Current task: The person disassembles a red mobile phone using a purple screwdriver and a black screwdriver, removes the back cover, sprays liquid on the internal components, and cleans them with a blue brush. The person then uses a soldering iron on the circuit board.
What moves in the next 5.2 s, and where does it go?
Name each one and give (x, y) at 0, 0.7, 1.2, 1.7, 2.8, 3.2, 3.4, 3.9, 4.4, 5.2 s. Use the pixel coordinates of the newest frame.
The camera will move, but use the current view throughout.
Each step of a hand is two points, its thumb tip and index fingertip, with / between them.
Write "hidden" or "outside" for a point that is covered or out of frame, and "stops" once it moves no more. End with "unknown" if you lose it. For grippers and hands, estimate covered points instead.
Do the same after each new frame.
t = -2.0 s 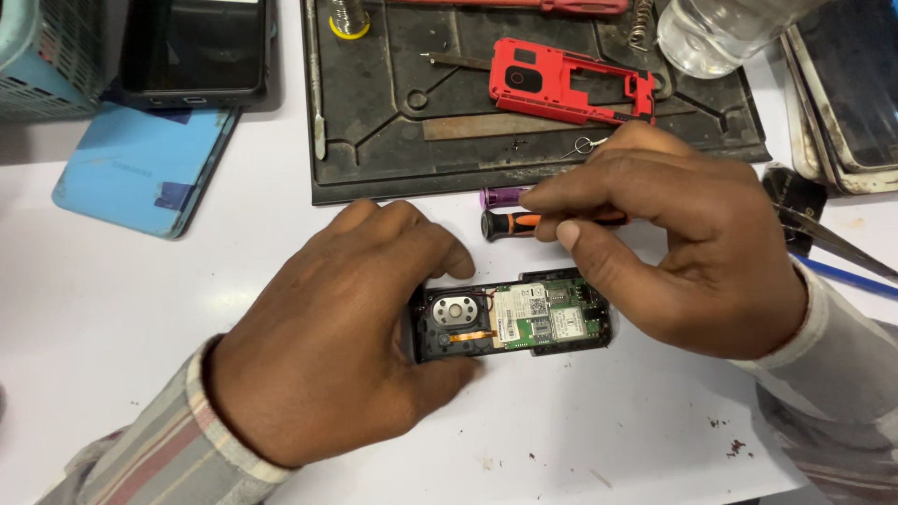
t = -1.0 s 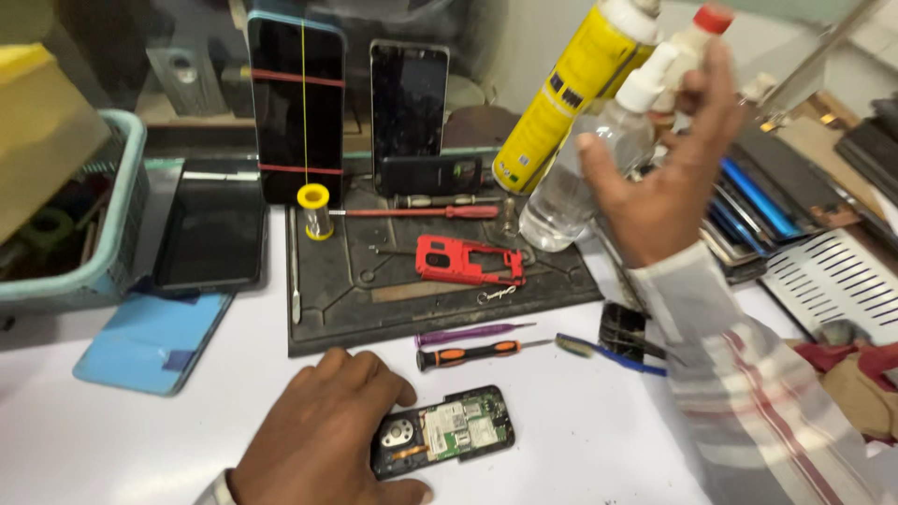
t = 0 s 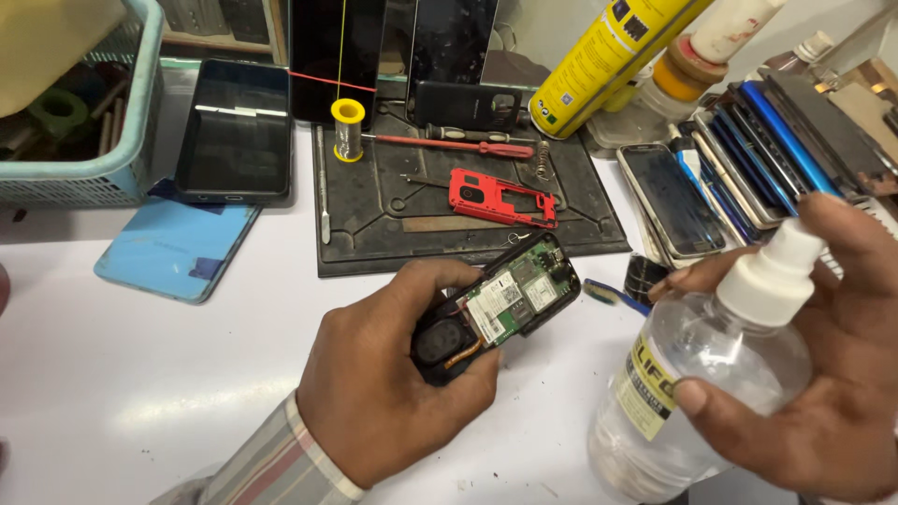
opened black phone with exposed circuit board: (497, 307) (476, 304) (475, 309) (476, 310) (474, 309) (477, 309) (479, 313) (482, 359) stops
clear spray bottle: (699, 379) (644, 348) (611, 335) (602, 342) (587, 364) (611, 323) (643, 321) (641, 123) (611, 128) (585, 169)
blue toothbrush: (626, 302) (626, 302) (626, 302) (626, 302) (626, 302) (626, 302) (626, 302) (626, 302) (626, 302) (650, 341)
left hand: (491, 359)/(468, 278) (472, 353)/(449, 285) (471, 359)/(446, 296) (472, 361)/(447, 296) (469, 359)/(444, 295) (471, 359)/(446, 288) (469, 363)/(447, 291) (464, 402)/(450, 351) (452, 398)/(446, 358) (463, 406)/(455, 337)
right hand: (682, 374)/(802, 207) (614, 394)/(630, 252) (591, 373)/(585, 256) (582, 375)/(568, 262) (573, 388)/(554, 285) (592, 351)/(595, 238) (618, 323)/(671, 184) (685, 83)/outside (662, 84)/(702, 44) (666, 366)/(667, 342)

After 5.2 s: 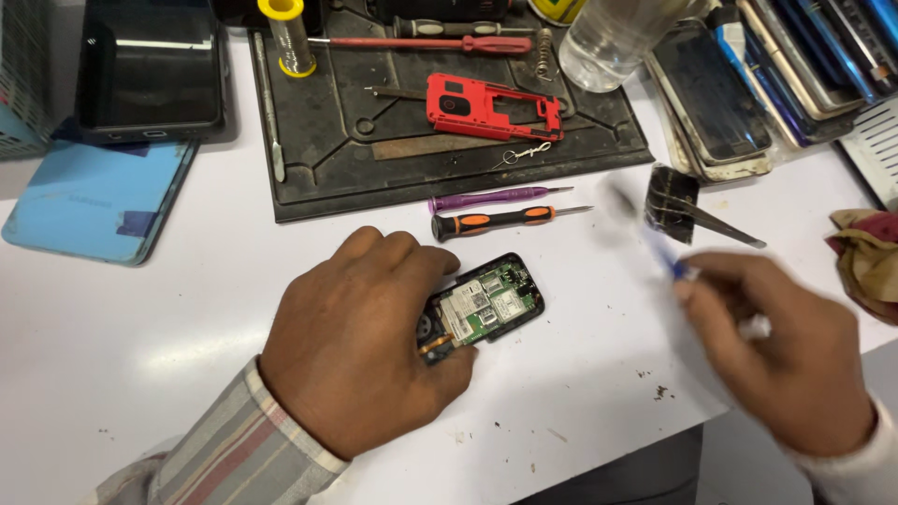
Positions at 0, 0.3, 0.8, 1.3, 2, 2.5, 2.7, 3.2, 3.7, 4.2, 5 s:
opened black phone with exposed circuit board: (474, 310) (477, 309) (475, 311) (479, 312) (480, 314) (480, 314) (483, 316) (485, 314) (485, 310) (483, 299) (488, 297)
blue toothbrush: (673, 267) (597, 308) (549, 313) (534, 354) (550, 361) (550, 339) (557, 338) (557, 324) (542, 337) (548, 335) (536, 358)
left hand: (458, 355)/(445, 280) (458, 358)/(439, 300) (456, 358)/(434, 309) (454, 358)/(434, 321) (461, 357)/(437, 321) (463, 357)/(442, 318) (462, 357)/(442, 317) (460, 357)/(443, 315) (464, 354)/(444, 314) (468, 343)/(447, 297) (456, 358)/(442, 280)
right hand: (691, 292)/(693, 265) (630, 369)/(630, 302) (619, 400)/(589, 343) (597, 433)/(567, 379) (607, 426)/(584, 388) (610, 422)/(586, 378) (612, 415)/(594, 371) (604, 399)/(586, 348) (599, 423)/(580, 374) (601, 412)/(583, 371) (599, 435)/(577, 393)

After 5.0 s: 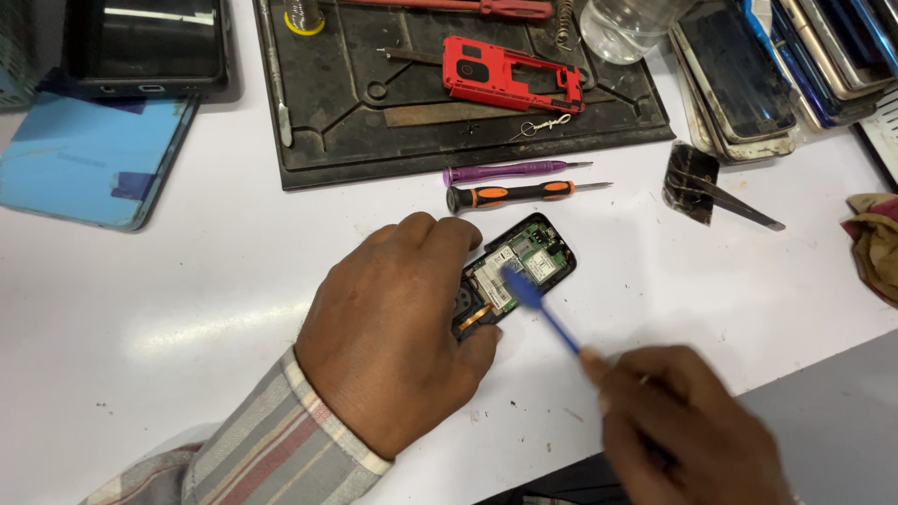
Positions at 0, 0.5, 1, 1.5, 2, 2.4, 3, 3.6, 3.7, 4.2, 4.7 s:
blue toothbrush: (564, 335) (557, 347) (560, 306) (589, 285) (597, 279) (598, 279) (590, 291) (591, 279) (568, 297) (610, 308) (617, 304)
left hand: (480, 335)/(466, 255) (479, 334)/(464, 269) (481, 333)/(463, 254) (507, 323)/(468, 218) (394, 155)/outside (420, 146)/outside (513, 308)/(474, 266) stops
right hand: (614, 415)/(593, 373) (609, 422)/(586, 370) (610, 380)/(583, 324) (613, 346)/(605, 289) (620, 336)/(612, 286) (618, 336)/(611, 288) (631, 364)/(612, 311) (625, 346)/(604, 292) (615, 360)/(590, 308) (657, 380)/(631, 327) (662, 377)/(636, 321)

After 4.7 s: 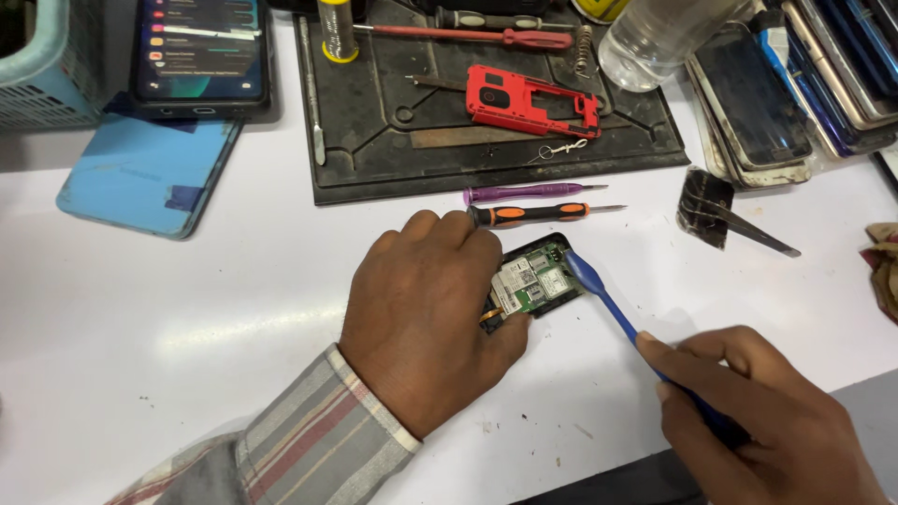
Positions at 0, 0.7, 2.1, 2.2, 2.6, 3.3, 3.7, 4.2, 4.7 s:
opened black phone with exposed circuit board: (522, 283) (519, 284) (556, 313) (556, 320) (544, 288) (502, 290) (497, 281) (488, 292) (524, 313)
blue toothbrush: (626, 325) (610, 333) (650, 251) (645, 256) (647, 277) (775, 299) (681, 331) (636, 358) (627, 335)
left hand: (516, 327)/(485, 282) (514, 321)/(485, 280) (544, 368)/(536, 290) (543, 371)/(542, 295) (445, 216)/(545, 161) (388, 200)/(527, 159) (363, 209)/(504, 144) (348, 227)/(496, 173) (400, 246)/(539, 197)
right hand: (670, 401)/(645, 343) (653, 408)/(637, 354) (613, 386)/(626, 264) (608, 384)/(619, 270) (591, 387)/(626, 306) (793, 281)/(772, 276) (705, 335)/(698, 299) (673, 353)/(703, 328) (677, 340)/(710, 324)

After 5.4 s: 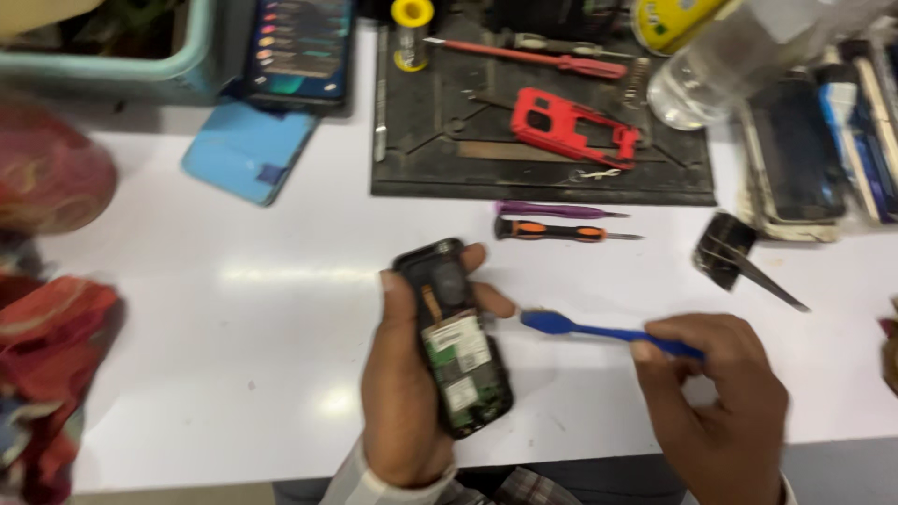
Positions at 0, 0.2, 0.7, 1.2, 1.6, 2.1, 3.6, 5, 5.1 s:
opened black phone with exposed circuit board: (452, 338) (434, 332) (400, 321) (524, 343) (801, 442) outside outside outside outside
blue toothbrush: (615, 334) (572, 320) (514, 322) (568, 304) stops
left hand: (383, 277)/(478, 255) (360, 284)/(446, 257) (327, 261)/(400, 231) (516, 314)/(535, 258) (811, 473)/(800, 354) outside outside/(849, 450) outside outside
right hand: (642, 344)/(659, 329) (620, 330)/(629, 320) (610, 344)/(633, 309) (676, 378)/(699, 343) outside outside outside outside outside

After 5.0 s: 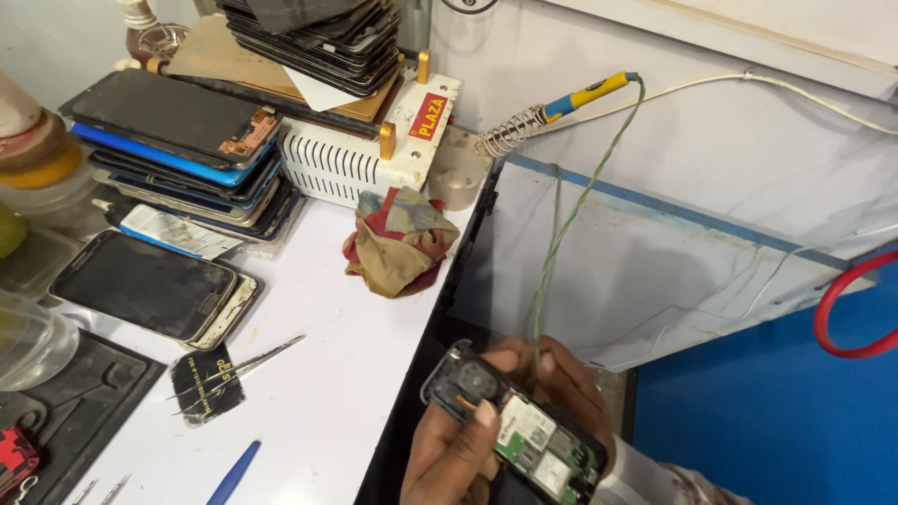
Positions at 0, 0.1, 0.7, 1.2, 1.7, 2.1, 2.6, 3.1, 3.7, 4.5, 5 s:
opened black phone with exposed circuit board: (514, 426) (530, 432) (527, 432) (524, 440) (458, 435) (434, 427) (433, 435) (435, 443) outside outside outside
yellow and blue soldering iron: (558, 108) (558, 108) (558, 108) (558, 108) (558, 108) (558, 108) (558, 108) (558, 108) (558, 108) (597, 193) (336, 347)
white plug with green cord: (554, 168) (554, 167) (552, 159) (540, 156) (693, 153) outside outside hidden hidden hidden hidden
left hand: (482, 406)/(503, 365) (506, 414)/(525, 374) (512, 408)/(530, 382) (504, 419)/(523, 390) (457, 420)/(462, 386) (455, 415)/(459, 381) (459, 416)/(460, 380) (461, 427)/(460, 388) outside/(383, 455) outside outside
right hand: (546, 357)/(518, 373) (532, 358)/(507, 369) (522, 376)/(520, 364) (551, 159)/(542, 173) (730, 173)/(690, 173) outside outside outside (602, 163)/(596, 172) (614, 207)/(588, 225) (334, 378)/(306, 384)

